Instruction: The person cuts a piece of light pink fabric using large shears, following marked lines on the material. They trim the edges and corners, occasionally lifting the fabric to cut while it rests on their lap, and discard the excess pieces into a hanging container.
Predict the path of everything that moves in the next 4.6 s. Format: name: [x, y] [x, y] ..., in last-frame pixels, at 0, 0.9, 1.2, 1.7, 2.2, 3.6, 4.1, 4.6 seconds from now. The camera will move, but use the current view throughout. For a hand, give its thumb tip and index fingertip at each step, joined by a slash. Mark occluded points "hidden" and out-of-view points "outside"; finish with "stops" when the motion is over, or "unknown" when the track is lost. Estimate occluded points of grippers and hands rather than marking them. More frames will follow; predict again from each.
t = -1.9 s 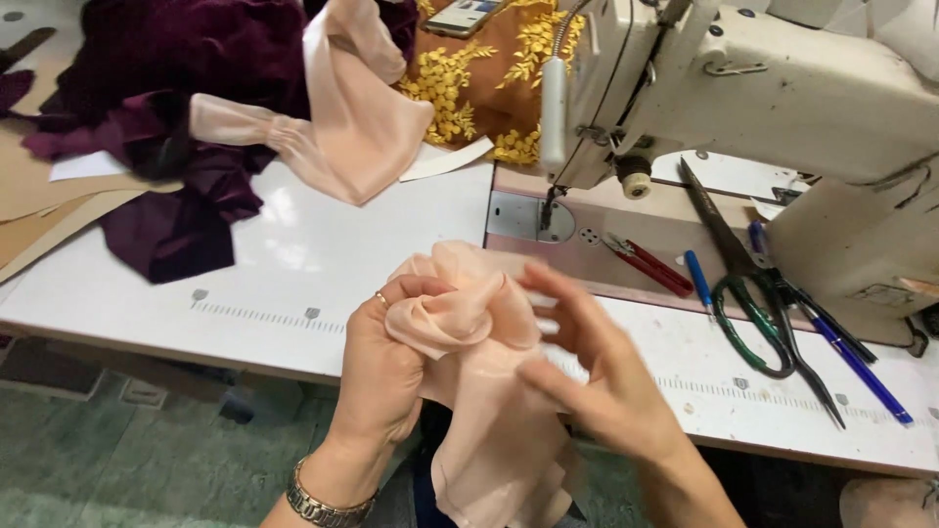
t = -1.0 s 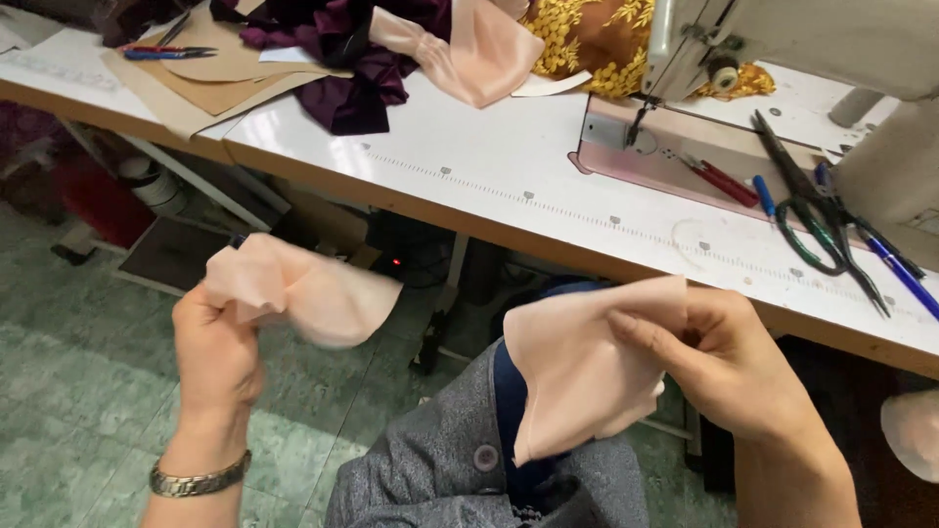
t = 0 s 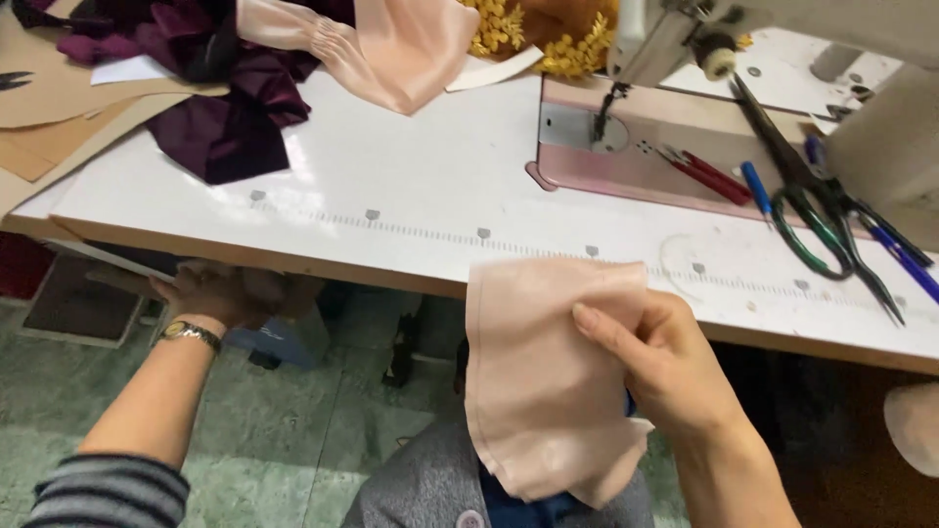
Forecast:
large green-handled shears: [805, 188] [805, 188] [805, 188] [805, 188] [807, 179] [836, 266] [731, 210] [701, 211]
light pink fabric piece with marked lines: [550, 374] [490, 130] [612, 190] [586, 201] [575, 234] [585, 246] [583, 247] [578, 224]
left hand: [269, 311]/[244, 273] [468, 53]/[403, 91] [689, 129]/[628, 108] [454, 134]/[444, 92] [449, 107]/[379, 96] [519, 130]/[519, 112] [518, 97]/[501, 104] [481, 30]/[465, 43]
right hand: [580, 315]/[563, 319] [792, 286]/[768, 343] [706, 140]/[688, 37] [715, 109]/[698, 128] [821, 216]/[827, 187] [866, 313]/[849, 267] [730, 237]/[768, 241] [710, 211]/[679, 245]

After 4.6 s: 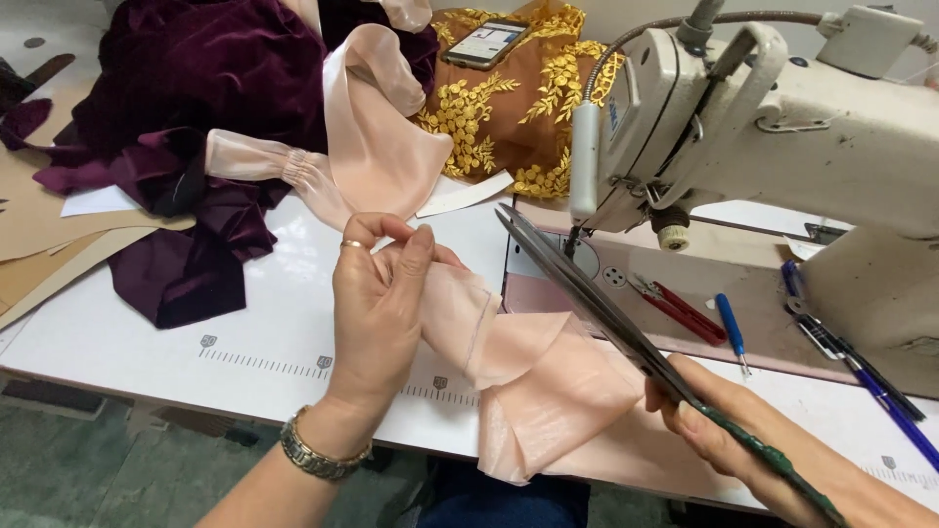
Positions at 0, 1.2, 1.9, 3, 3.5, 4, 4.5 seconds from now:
large green-handled shears: [669, 381] [665, 405] [689, 403] [687, 411] [684, 405] stops
left hand: [424, 232]/[411, 239] [419, 244]/[401, 224] [477, 276]/[472, 245] [488, 281]/[498, 244] [483, 289]/[498, 241] [476, 283]/[485, 262] [482, 298]/[492, 264]
right hand: [671, 408]/[645, 425] [661, 435]/[668, 448] [685, 434]/[695, 450] [697, 444]/[667, 441] [687, 446]/[669, 440] [684, 443]/[661, 435] [681, 446]/[667, 441]

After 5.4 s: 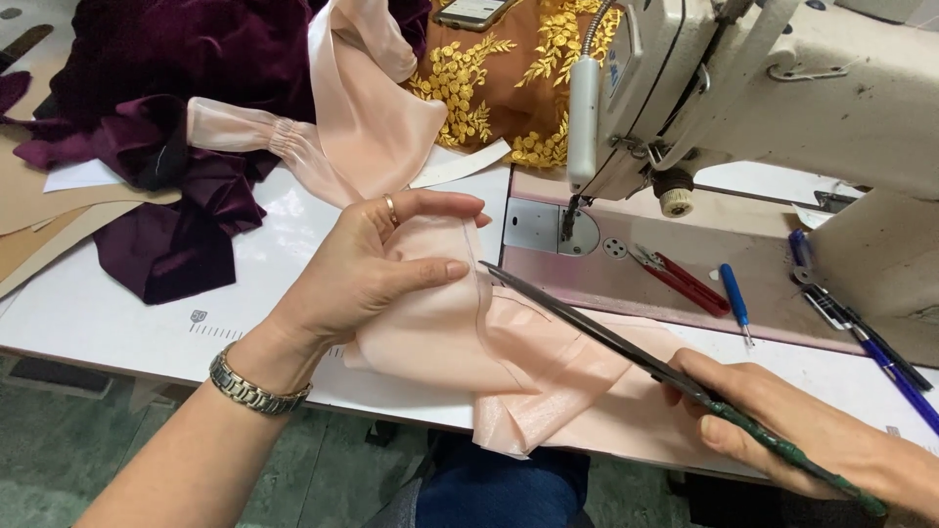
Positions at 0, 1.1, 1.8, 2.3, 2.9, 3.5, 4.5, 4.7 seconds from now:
large green-handled shears: [679, 381] [682, 385] [690, 381] [688, 390] [701, 386] stops
left hand: [468, 268]/[478, 210] [456, 254]/[464, 187] [455, 252]/[461, 186] [445, 250]/[449, 181] [440, 245]/[443, 178] [435, 244]/[438, 176] [431, 240]/[436, 173] [428, 239]/[433, 174]
right hand: [695, 423]/[666, 415] [694, 428]/[674, 419] [683, 421]/[692, 419] [691, 433]/[691, 428] [704, 429]/[685, 413] [694, 432]/[710, 423] [696, 436]/[708, 419] [694, 434]/[717, 422]

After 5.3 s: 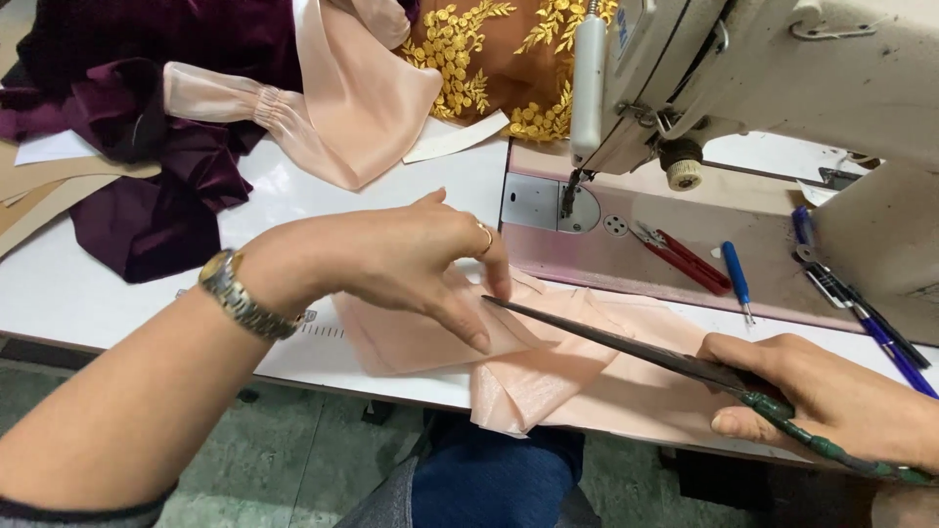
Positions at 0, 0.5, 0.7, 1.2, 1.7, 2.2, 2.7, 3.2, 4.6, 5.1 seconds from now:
large green-handled shears: [719, 378] [727, 378] [729, 375] [740, 374] [746, 371] [745, 371] [756, 363] [744, 369] stops
light pink fabric piece with marked lines: [531, 358] [529, 357] [529, 358] [528, 354] [527, 352] [526, 352] [531, 352] [531, 353] [509, 354] [510, 354]
left hand: [487, 351]/[499, 302] [486, 340]/[459, 319] [484, 346]/[452, 319] [478, 334]/[464, 326] [476, 329]/[463, 324] [466, 316]/[458, 311] [459, 301]/[456, 293] [498, 262]/[466, 280] [486, 312]/[471, 312] [481, 310]/[475, 314]
right hand: [703, 419]/[723, 404] [712, 422]/[730, 401] [715, 422]/[727, 401] [739, 427]/[742, 396] [743, 424]/[753, 391] [741, 424]/[749, 391] [755, 421]/[751, 373] [751, 426]/[739, 390] [751, 421]/[726, 372] [744, 420]/[744, 382]

